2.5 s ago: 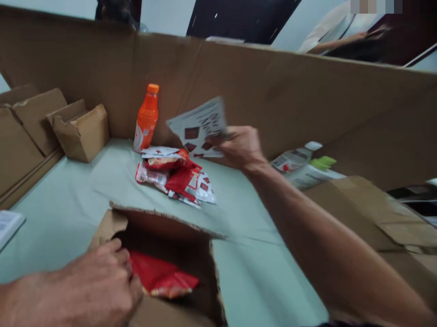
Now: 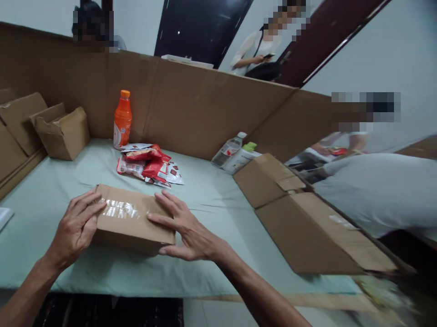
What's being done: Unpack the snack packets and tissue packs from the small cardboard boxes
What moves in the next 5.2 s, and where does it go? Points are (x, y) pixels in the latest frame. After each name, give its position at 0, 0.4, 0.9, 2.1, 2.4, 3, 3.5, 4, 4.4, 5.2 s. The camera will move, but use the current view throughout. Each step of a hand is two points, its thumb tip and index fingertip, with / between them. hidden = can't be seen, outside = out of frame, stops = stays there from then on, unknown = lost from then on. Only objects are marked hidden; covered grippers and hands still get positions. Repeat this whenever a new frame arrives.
small taped cardboard box: (131, 218) (156, 225) (242, 180) (246, 176) stops
small cardboard box with notched flap: (63, 133) (63, 133) (63, 133) (68, 138) (71, 135) (135, 223) (140, 225) (138, 223) (128, 218) (132, 220)
red snack packet with food picture: (142, 153) (142, 153) (142, 153) (142, 153) (142, 153) (142, 153) (141, 154) (171, 180) (192, 212) (197, 225)
left hand: (92, 215)/(105, 204) (114, 220)/(123, 200) (139, 214)/(145, 202) (66, 146)/(55, 126) (70, 137)/(65, 134) (74, 230)/(87, 240) (87, 230)/(97, 231) (85, 229)/(97, 229) (87, 233)/(98, 230) (83, 240)/(97, 244)
right hand: (156, 253)/(144, 216) (180, 260)/(169, 226) (252, 189)/(258, 180) (116, 270)/(110, 257) (113, 279)/(108, 255) (172, 208)/(157, 201) (154, 162)/(151, 152) (187, 181)/(181, 178) (196, 203)/(192, 197) (189, 223)/(188, 219)

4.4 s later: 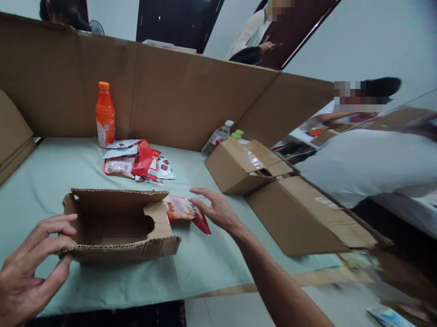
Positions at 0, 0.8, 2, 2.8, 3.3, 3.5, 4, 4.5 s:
small cardboard box with notched flap: (119, 225) (116, 230) (121, 242) (126, 215) (125, 217) (128, 219) (132, 227) (130, 233)
red snack packet with food picture: (186, 211) (192, 226) (110, 223) (134, 234) stops
white packet with brown squares: (123, 145) (123, 145) (123, 145) (116, 151) (138, 141) (169, 180) (176, 195) (212, 144)
left hand: (66, 257)/(78, 252) (61, 266)/(77, 271) (86, 255)/(100, 250) (108, 260)/(108, 261) (100, 257)/(107, 257) (94, 255)/(99, 259) (91, 248)/(96, 254) (99, 253)/(100, 259)
right hand: (190, 201)/(185, 195) (184, 224)/(182, 219) (120, 234)/(122, 229) (129, 161)/(122, 146) (152, 143)/(149, 147) (183, 180)/(178, 184) (181, 196)/(181, 198) (187, 186)/(185, 195)

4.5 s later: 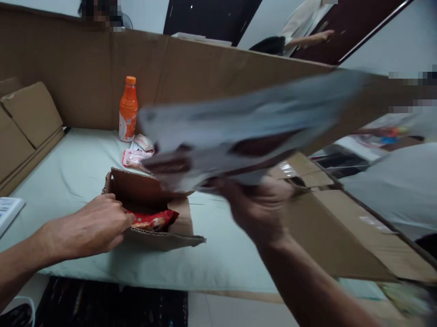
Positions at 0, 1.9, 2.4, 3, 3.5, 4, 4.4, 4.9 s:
white packet with brown squares: (246, 136) (138, 204) (138, 204) (138, 204) (138, 204) (138, 204) (138, 204) hidden
white packet with brown squares: hidden (178, 163) (189, 164) (210, 168) (142, 190) (132, 199) (143, 198) hidden
left hand: (118, 229)/(119, 234) (117, 226)/(128, 233) (121, 226)/(125, 236) (118, 229)/(119, 237) (118, 230)/(123, 235) (118, 233)/(128, 236) (108, 221)/(112, 193) (111, 202)/(119, 190)
right hand: (210, 177)/(207, 187) (179, 163)/(184, 162) unknown

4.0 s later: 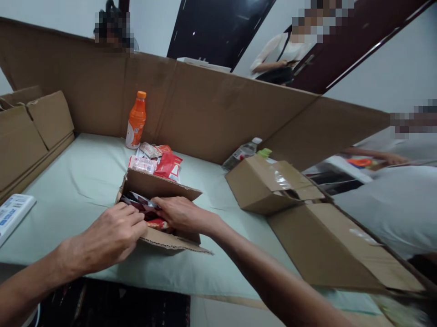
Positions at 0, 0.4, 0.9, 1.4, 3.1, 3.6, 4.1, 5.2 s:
small cardboard box with notched flap: (160, 216) (161, 214) (157, 215) (169, 215) (300, 231) stops
small cardboard box with torn flaps: (19, 144) (19, 144) (19, 144) hidden hidden (131, 203) (144, 203) (137, 209)
white packet with brown squares: (142, 202) (156, 200) hidden hidden hidden hidden hidden hidden
red snack pouch: (168, 166) (168, 166) (168, 166) (168, 166) (168, 166) (168, 166) (168, 166) (201, 210)
left hand: (132, 231)/(142, 235) (123, 219)/(129, 193) (124, 202)/(132, 191) (137, 203)/(147, 193) unknown
right hand: (158, 214)/(154, 211) (197, 191)/(188, 185) (180, 248)/(170, 209) (190, 251)/(178, 212) (171, 241)/(168, 228) (184, 228)/(179, 216) (181, 170)/(180, 172) (195, 210)/(196, 203)

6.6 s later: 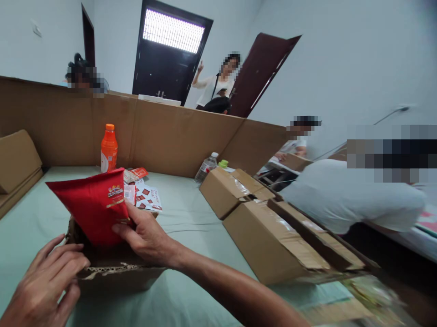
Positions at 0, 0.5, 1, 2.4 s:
small cardboard box with torn flaps: (116, 259) (115, 261) (121, 256) (135, 246)
red snack pouch: (94, 207) (92, 226) (118, 216) (129, 254)
left hand: (75, 272)/(90, 266) (75, 272)/(90, 265) (76, 275)/(93, 273) (96, 281)/(104, 286)
right hand: (114, 228)/(106, 216) (122, 235)/(111, 233) (147, 232)/(141, 235) (163, 195)/(158, 195)

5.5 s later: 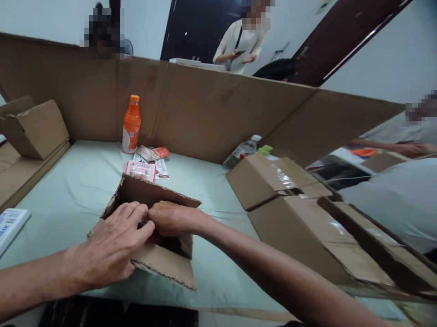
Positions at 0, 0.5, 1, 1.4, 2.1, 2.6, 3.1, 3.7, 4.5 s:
small cardboard box with torn flaps: (154, 232) (153, 229) (153, 233) (154, 239) (151, 229) (151, 227) (154, 226) (153, 226) (234, 186)
white packet with brown squares: (142, 221) (149, 228) (149, 228) (149, 228) (149, 228) (149, 228) hidden hidden hidden
white packet with brown squares: (160, 169) (160, 169) (165, 176) (177, 191) (146, 221) (146, 221) (146, 221) hidden hidden
left hand: (126, 257)/(146, 238) (125, 261)/(135, 246) (123, 265)/(134, 248) (127, 264)/(135, 252) (110, 251)/(126, 234) (112, 226)/(115, 198) (118, 221)/(123, 199) (119, 217)/(131, 205) (155, 213)/(158, 203)
right hand: (153, 229)/(151, 231) (163, 165)/(166, 165) unknown

